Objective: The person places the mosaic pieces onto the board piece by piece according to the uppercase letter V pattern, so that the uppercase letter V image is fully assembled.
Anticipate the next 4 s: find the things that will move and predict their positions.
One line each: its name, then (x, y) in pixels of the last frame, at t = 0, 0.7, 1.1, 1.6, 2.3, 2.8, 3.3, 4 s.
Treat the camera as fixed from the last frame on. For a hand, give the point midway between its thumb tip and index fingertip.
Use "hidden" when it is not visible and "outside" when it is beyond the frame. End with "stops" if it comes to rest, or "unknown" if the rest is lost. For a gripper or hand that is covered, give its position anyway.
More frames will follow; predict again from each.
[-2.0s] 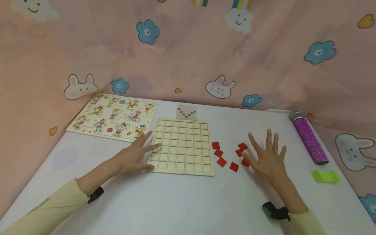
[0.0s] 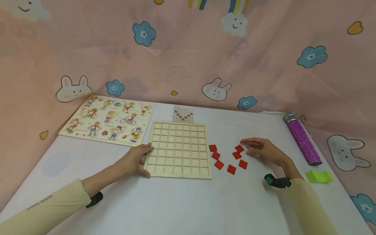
red square mosaic tile: (239, 149) (239, 150) (238, 148) (240, 148) (230, 137) (204, 142) (193, 150) (187, 157)
right hand: (248, 146) (245, 147) (245, 146) (246, 146) (237, 134) (212, 141) (200, 148) (194, 155)

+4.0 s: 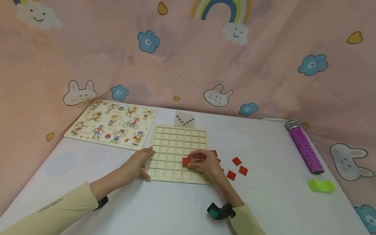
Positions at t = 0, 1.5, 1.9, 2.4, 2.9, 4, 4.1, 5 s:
red square mosaic tile: (186, 161) (181, 165) stops
right hand: (194, 160) (188, 163) (187, 164) (186, 164) (187, 164) (208, 150) (213, 149) (229, 148)

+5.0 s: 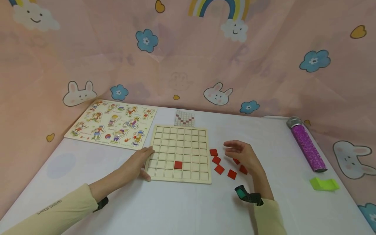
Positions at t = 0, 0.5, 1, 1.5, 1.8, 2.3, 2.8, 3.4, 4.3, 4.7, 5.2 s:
red square mosaic tile: (236, 161) (236, 161) (235, 159) (231, 159) (231, 159) (232, 157) (226, 153) (205, 153) (183, 154) (179, 155) (177, 155)
right hand: (230, 147) (246, 150) (244, 152) (239, 153) (238, 155) (237, 155) (233, 152) (212, 151) (191, 152) (186, 153) (184, 154)

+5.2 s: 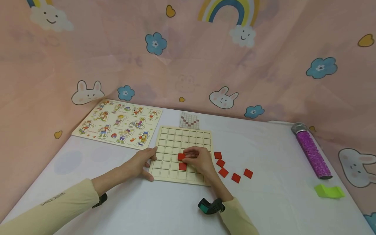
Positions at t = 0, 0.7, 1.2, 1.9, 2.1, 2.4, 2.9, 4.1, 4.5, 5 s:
right hand: (189, 156) (186, 156) (186, 156) (185, 156) (187, 155) (193, 152) (208, 144) (245, 154) (252, 165) (255, 172)

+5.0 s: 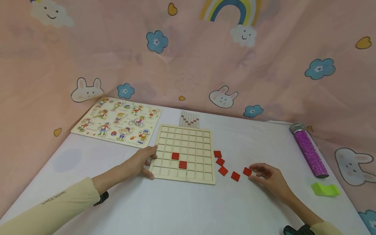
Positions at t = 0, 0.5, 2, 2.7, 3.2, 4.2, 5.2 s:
red square mosaic tile: (247, 172) (248, 171) (233, 158) (222, 154) (213, 149) (192, 146) (177, 147)
right hand: (254, 170) (254, 170) (240, 156) (230, 152) (221, 148) (200, 145) (184, 145)

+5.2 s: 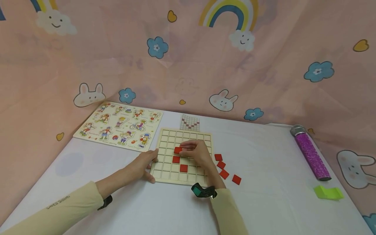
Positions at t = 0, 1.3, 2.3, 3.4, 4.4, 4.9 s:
red square mosaic tile: (178, 150) (170, 152) stops
right hand: (185, 148) (179, 148) (200, 149) (244, 175) stops

